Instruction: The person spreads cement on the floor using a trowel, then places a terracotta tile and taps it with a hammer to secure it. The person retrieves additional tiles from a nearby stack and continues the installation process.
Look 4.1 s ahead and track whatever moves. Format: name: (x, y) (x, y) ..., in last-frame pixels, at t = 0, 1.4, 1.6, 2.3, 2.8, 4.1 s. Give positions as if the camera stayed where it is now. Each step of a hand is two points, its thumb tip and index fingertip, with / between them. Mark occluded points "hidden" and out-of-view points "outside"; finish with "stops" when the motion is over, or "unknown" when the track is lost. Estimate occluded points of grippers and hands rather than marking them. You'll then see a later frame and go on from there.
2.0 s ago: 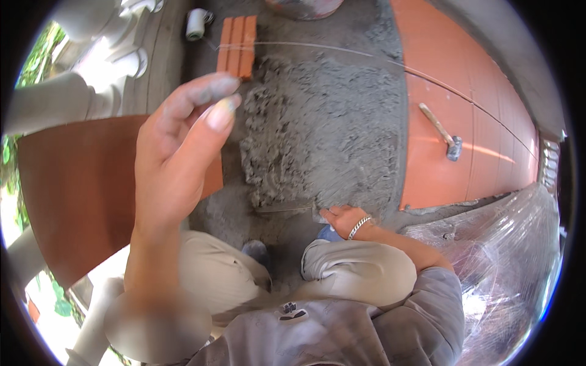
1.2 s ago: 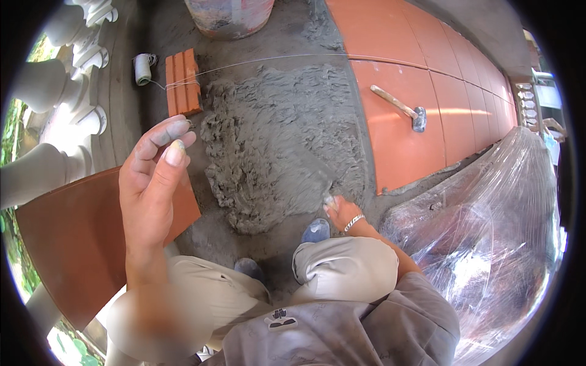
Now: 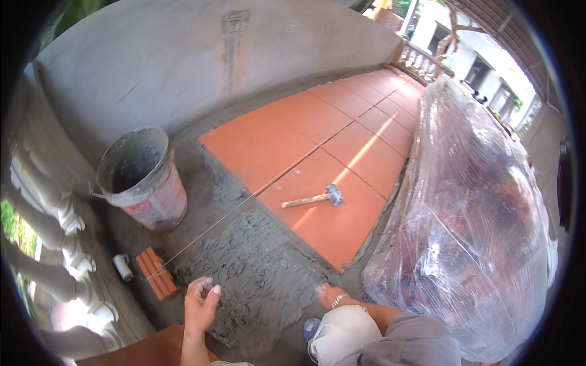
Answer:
notched trowel with wooden handle: (314, 282) (355, 345) (355, 345) (355, 345) hidden hidden
left hand: (217, 289)/(210, 281) (236, 327)/(232, 331) (245, 320)/(236, 326) (460, 292)/(446, 292) (512, 319)/(505, 310) unknown
right hand: (320, 297)/(326, 294) (467, 348)/(461, 356) outside unknown

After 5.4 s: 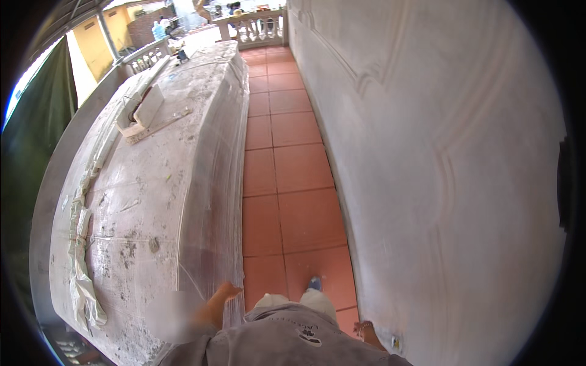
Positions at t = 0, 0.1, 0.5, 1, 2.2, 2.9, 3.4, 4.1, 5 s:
left hand: (239, 288)/(234, 290) (244, 278)/(240, 280) (261, 233)/(257, 232) (254, 136)/(251, 141) (253, 65)/(251, 70) (246, 57)/(244, 60) (232, 50)/(229, 53) (213, 50)/(213, 52) (191, 47)/(191, 48)
right hand: (353, 325)/(353, 328) (362, 294)/(363, 293) (353, 189)/(356, 194) (344, 178)/(345, 178) (311, 81)/(313, 82) (283, 48)/(284, 48) (269, 43)/(269, 43) (234, 37)/(235, 37) (207, 38)/(208, 39)

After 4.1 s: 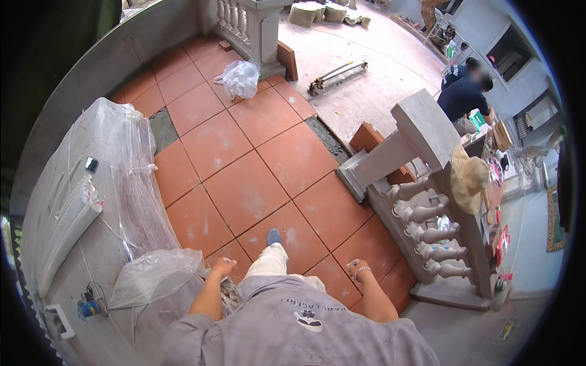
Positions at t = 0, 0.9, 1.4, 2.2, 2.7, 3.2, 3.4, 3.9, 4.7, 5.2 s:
left hand: (236, 263)/(232, 266) (260, 113)/(257, 119) (263, 67)/(261, 71) (297, 63)/(290, 67) (286, 56)/(285, 63) (278, 68)/(282, 75) (279, 66)/(283, 75) (287, 62)/(290, 72) (292, 60)/(295, 68) (289, 59)/(290, 67)
right hand: (349, 264)/(350, 266) (347, 108)/(348, 112) (352, 95)/(355, 101) (373, 73)/(374, 75) (363, 57)/(364, 59) (355, 49)/(357, 51) (353, 49)/(355, 51) (341, 41)/(343, 42) (305, 34)/(306, 35) (289, 37)/(289, 39)

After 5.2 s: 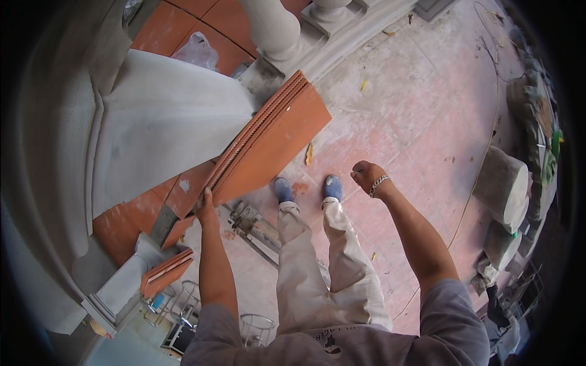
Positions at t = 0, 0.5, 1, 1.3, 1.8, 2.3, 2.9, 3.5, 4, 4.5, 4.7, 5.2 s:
square terracotta tile: (273, 145) (283, 166) (318, 185) (311, 183) (290, 229) (255, 262) (209, 251) (151, 198) (117, 170) (91, 186) (87, 190) (78, 202)
square terracotta tile: (259, 135) (280, 161) (314, 177) (306, 177) (277, 238) (232, 278) (183, 267) (118, 207) (88, 189) (71, 202) (69, 202) (65, 210)
left hand: (206, 189)/(206, 189) (220, 215)/(229, 218) (259, 223)/(264, 230) (259, 224)/(258, 230) (221, 268)/(222, 265) (221, 323)/(229, 322) (219, 317)/(233, 318) (134, 259)/(143, 261) (86, 233)/(91, 231) (69, 232)/(72, 230) (70, 231)/(73, 230) (72, 235)/(74, 236)
right hand: (352, 174)/(355, 172) (355, 114)/(354, 123) (344, 141)/(356, 143) (348, 140)/(356, 143) (346, 200)/(358, 197) (252, 223)/(266, 211) (157, 219)/(162, 214) (104, 158)/(113, 146) (92, 140)/(100, 128) (72, 164)/(76, 156) (68, 170)/(71, 164) (59, 188)/(61, 182)

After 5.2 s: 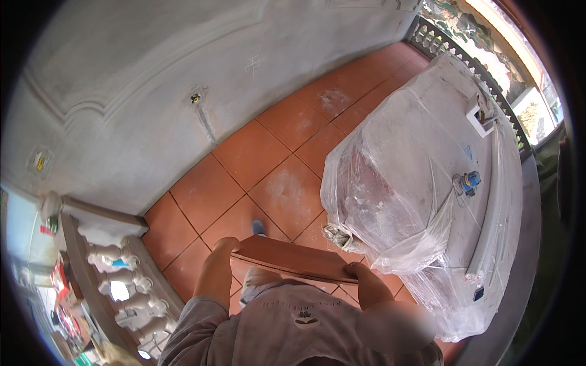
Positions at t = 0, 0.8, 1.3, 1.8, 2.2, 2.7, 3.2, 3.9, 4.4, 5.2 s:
square terracotta tile: (293, 263) (282, 134) (320, 87) (354, 65) (373, 58) (391, 52) (405, 44) (414, 42) (421, 42) (441, 52)
square terracotta tile: (295, 257) (285, 128) (322, 84) (356, 64) (375, 57) (393, 52) (406, 43) (416, 43) (422, 43) (443, 52)
left hand: (235, 249)/(234, 253) (234, 118)/(231, 121) (288, 66)/(285, 69) (338, 44)/(335, 44) (362, 39)/(359, 39) (386, 37)/(384, 39) (397, 36)/(396, 37) (410, 34)/(409, 34) (416, 34)/(414, 33) (441, 46)/(439, 45)
right hand: (341, 266)/(346, 271) (321, 148)/(322, 154) (351, 106)/(351, 113) (372, 87)/(373, 95) (386, 77)/(386, 84) (400, 66)/(399, 72) unknown

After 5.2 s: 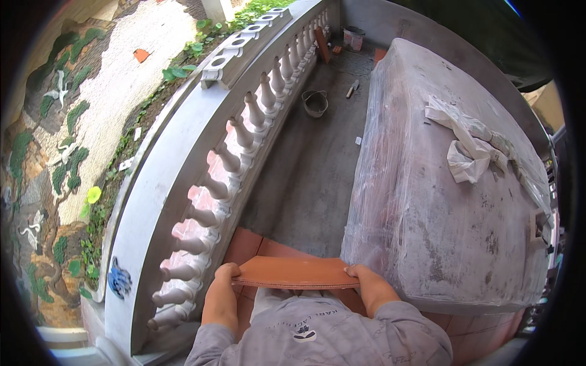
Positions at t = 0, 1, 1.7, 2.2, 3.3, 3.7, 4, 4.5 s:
square terracotta tile: (295, 274) (330, 130) (353, 89) (356, 84) (366, 85) (368, 82) (366, 82) (363, 78)
square terracotta tile: (295, 269) (333, 133) (355, 94) (358, 89) (367, 89) (369, 86) stops
left hand: (238, 272)/(237, 278) (308, 96)/(307, 99) (350, 63)/(349, 66) (360, 64)/(359, 66) (373, 71)/(367, 71) (375, 67)/(370, 70) (371, 67)/(368, 70) (365, 67)/(362, 69)
right hand: (341, 269)/(347, 272) (359, 164)/(359, 176) (364, 117)/(363, 129) (357, 108)/(350, 115) (370, 108)/(363, 110) (371, 100)/(365, 108) (366, 98)/(361, 106) (357, 86)/(361, 91)

